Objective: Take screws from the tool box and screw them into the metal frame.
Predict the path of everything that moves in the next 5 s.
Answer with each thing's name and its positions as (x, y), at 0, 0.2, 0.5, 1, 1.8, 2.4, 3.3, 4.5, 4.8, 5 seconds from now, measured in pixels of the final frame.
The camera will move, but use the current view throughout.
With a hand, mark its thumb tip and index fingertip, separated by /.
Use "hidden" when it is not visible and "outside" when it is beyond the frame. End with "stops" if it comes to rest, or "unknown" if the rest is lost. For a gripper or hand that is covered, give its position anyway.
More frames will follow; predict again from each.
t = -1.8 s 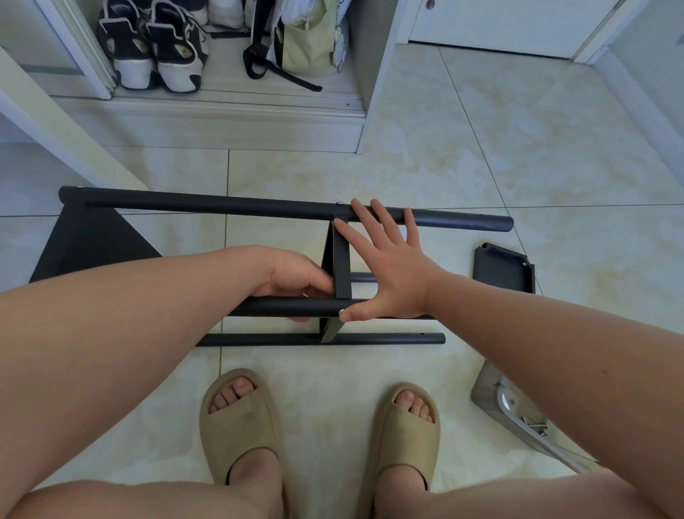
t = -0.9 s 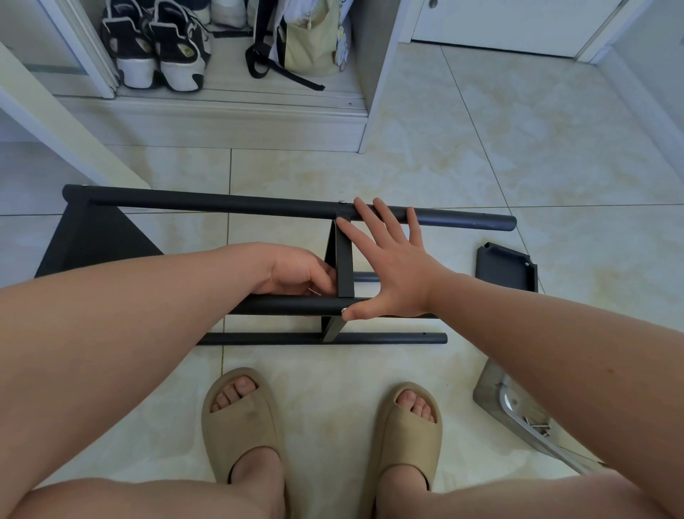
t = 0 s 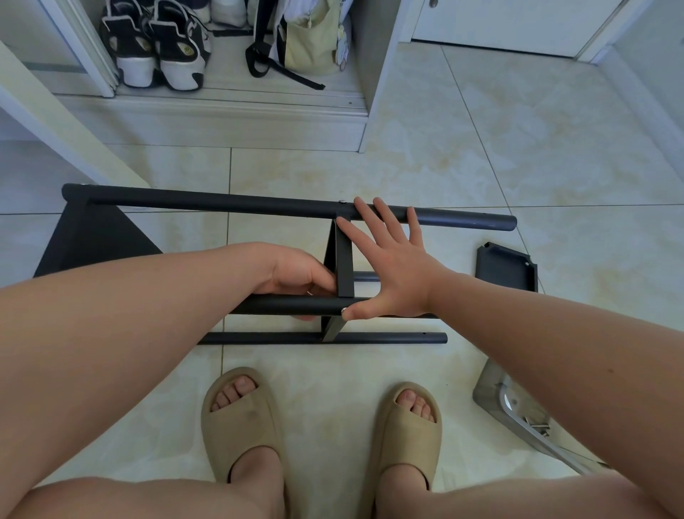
black metal rack frame: (342, 262) (342, 263) (342, 262) (342, 262) (341, 263) (342, 262) (342, 263) (331, 273) (332, 244) (326, 232)
left hand: (339, 296)/(346, 303) (332, 297)/(340, 303) (332, 297)/(345, 298) (333, 298)/(341, 304) (341, 297)/(343, 306) (332, 297)/(343, 300) (331, 300)/(341, 303) (298, 253)/(284, 244) (299, 180)/(295, 166) (292, 155)/(288, 151)
right hand: (338, 312)/(340, 217) (338, 311)/(340, 216) (338, 312)/(339, 216) (338, 312)/(340, 216) (339, 312)/(340, 217) (338, 311)/(339, 215) (339, 312)/(340, 217) (390, 256)/(391, 250) (387, 189)/(385, 169) (375, 170)/(368, 148)

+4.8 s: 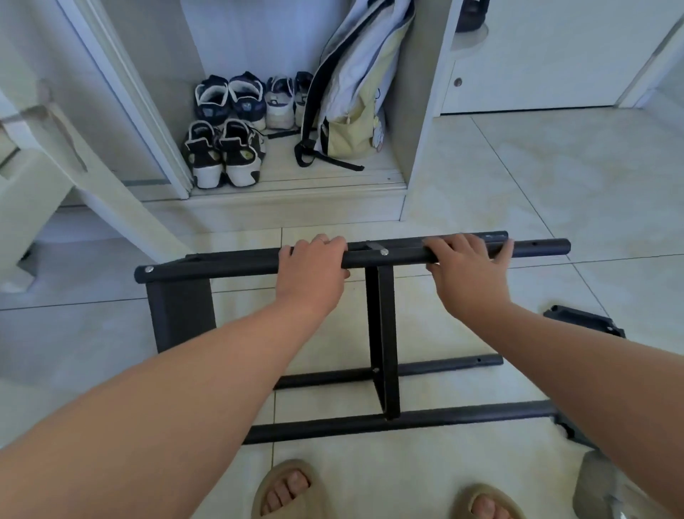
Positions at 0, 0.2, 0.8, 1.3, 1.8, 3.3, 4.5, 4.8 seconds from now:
black metal rack frame: (381, 321) (374, 306) stops
silver screw: hidden hidden hidden hidden hidden hidden (426, 363) (391, 370)
left hand: (346, 263)/(341, 250) (338, 237)/(334, 233) (336, 247)/(334, 237) (466, 320)/(464, 289) (593, 505)/(615, 482) (564, 499)/(559, 469) (379, 326)/(373, 322) (373, 335)/(368, 357)
right hand: (434, 264)/(429, 244) (418, 243)/(410, 223) (389, 258)/(395, 231) (498, 333)/(505, 293) (661, 499)/(653, 504) (594, 517)/(596, 514) (436, 362)/(431, 362) (402, 376)/(400, 376)

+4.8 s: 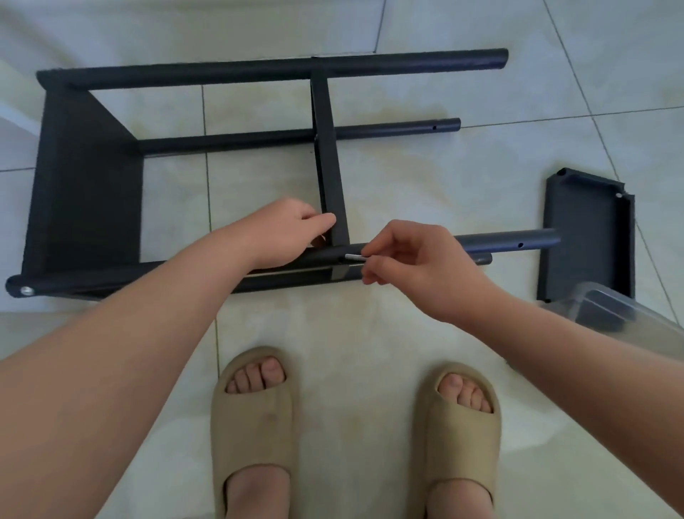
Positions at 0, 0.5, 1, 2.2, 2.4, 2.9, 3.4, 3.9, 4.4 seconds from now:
silver screw: (356, 257) (344, 267) (338, 266) hidden hidden (336, 260) (342, 260) (347, 260) (347, 260)
left hand: (333, 211)/(327, 241) (345, 221)/(332, 257) (344, 220)/(331, 256) (343, 220)/(332, 257) (344, 220)/(332, 257) (343, 220)/(332, 248) (422, 197)/(412, 201) (578, 369)/(550, 340) (558, 359)/(554, 354)
right hand: (373, 263)/(369, 264) (356, 278)/(356, 280) (349, 282)/(349, 283) (344, 267)/(343, 272) (344, 266)/(343, 272) (336, 256)/(362, 247) (478, 305)/(480, 260) (618, 382)/(611, 364) (543, 367)/(525, 357)

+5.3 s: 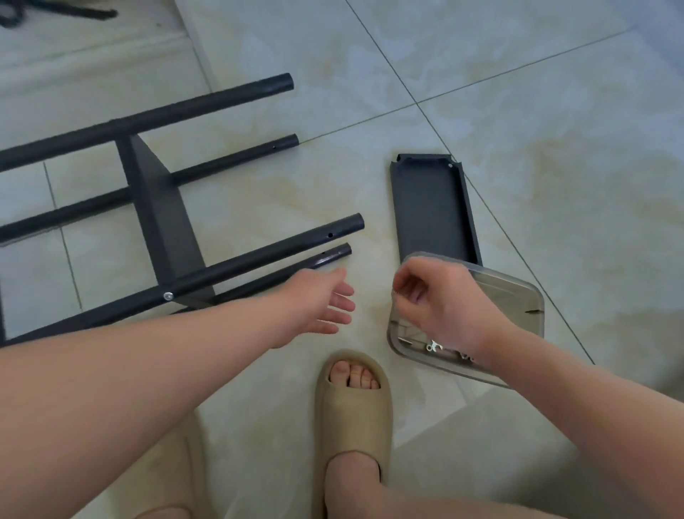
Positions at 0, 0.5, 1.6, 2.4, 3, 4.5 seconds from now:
left hand: (341, 270)/(352, 296) (184, 263)/(198, 258) (163, 279)/(175, 283) (166, 283)/(175, 284) (169, 283)/(177, 291) (168, 283)/(186, 287)
right hand: (399, 300)/(397, 298) (212, 253)/(206, 249) (147, 300)/(125, 230) (145, 299)/(136, 220) stops

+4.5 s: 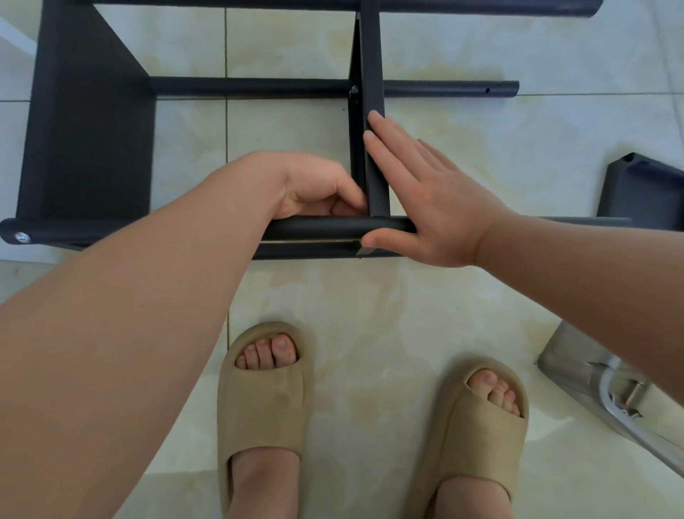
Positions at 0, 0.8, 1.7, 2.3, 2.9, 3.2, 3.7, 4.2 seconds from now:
black metal rack frame: (368, 123) (367, 117) (365, 112) stops

